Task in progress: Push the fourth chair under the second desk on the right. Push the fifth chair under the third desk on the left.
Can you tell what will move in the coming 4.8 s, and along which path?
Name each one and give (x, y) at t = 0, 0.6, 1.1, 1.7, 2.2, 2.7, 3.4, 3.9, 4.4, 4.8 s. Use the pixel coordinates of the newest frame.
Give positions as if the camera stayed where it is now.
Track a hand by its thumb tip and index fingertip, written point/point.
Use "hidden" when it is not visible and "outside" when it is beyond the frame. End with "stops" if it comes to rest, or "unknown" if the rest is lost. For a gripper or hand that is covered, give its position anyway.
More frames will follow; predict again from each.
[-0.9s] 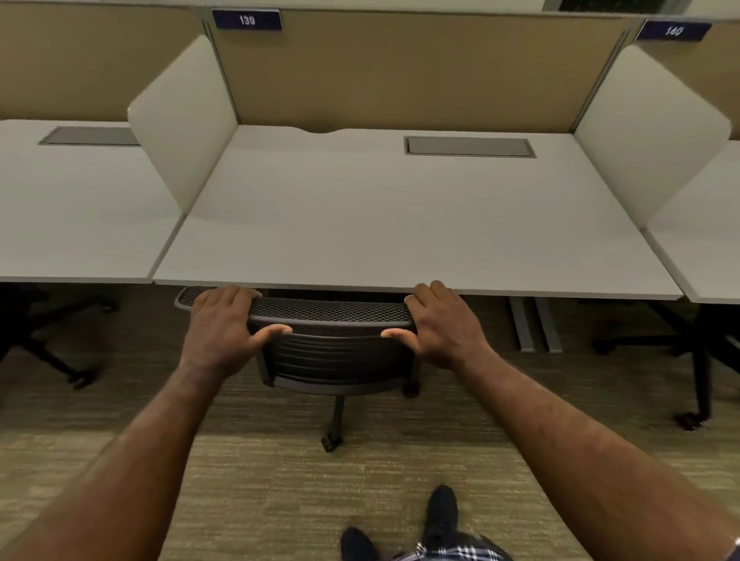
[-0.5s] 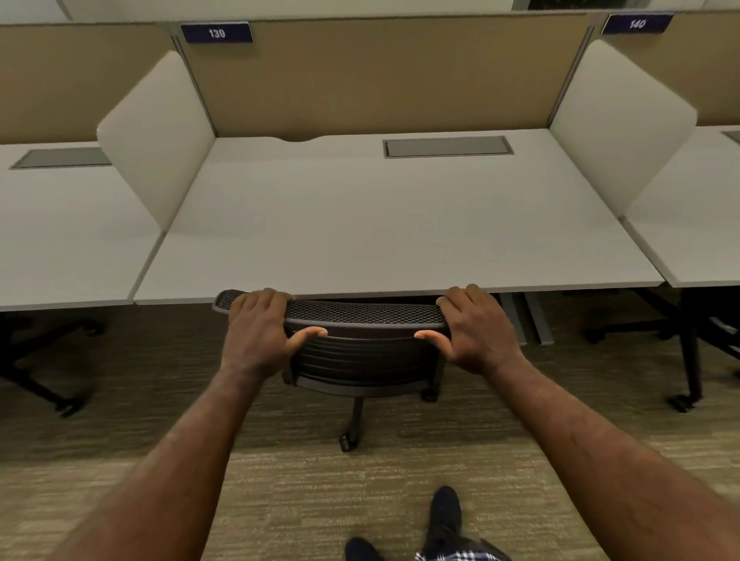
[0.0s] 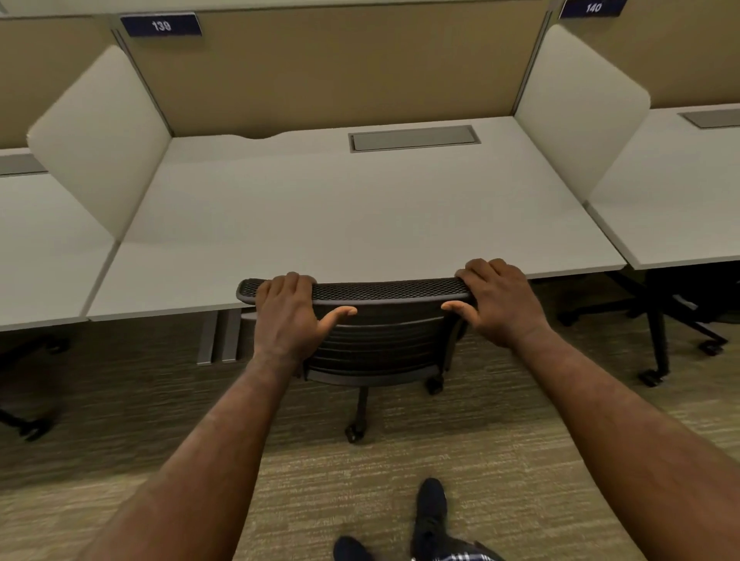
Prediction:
black mesh office chair: (375, 340) (380, 335) (380, 338) (113, 353) stops
left hand: (351, 304)/(309, 293) (368, 296)/(323, 283) (347, 322)/(312, 281) (175, 376)/(120, 336) (8, 487)/outside outside outside outside outside outside
right hand: (445, 299)/(465, 276) (461, 289)/(469, 263) (437, 314)/(458, 266) (257, 360)/(250, 300) (106, 417)/(71, 365) outside outside outside outside outside

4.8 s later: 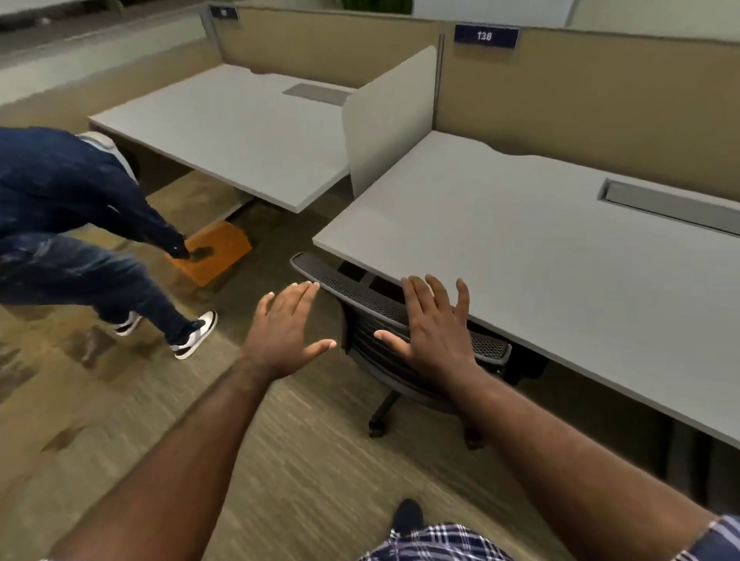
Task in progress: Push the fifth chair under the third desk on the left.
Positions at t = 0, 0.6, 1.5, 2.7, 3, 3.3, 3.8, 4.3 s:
black mesh office chair: (399, 347) (395, 354) (442, 374) (555, 416) (558, 411) (558, 409) (567, 420) (567, 420)
left hand: (333, 340)/(311, 284) (356, 313)/(346, 288) (413, 327)/(405, 298) (614, 388)/(555, 347) (619, 392)/(560, 348) (617, 393)/(561, 349) (687, 383)/(660, 326) outside
right hand: (379, 331)/(408, 286) (395, 332)/(448, 339) (454, 361)/(511, 380) (685, 420)/(737, 425) (692, 424)/outside (697, 427)/outside outside outside

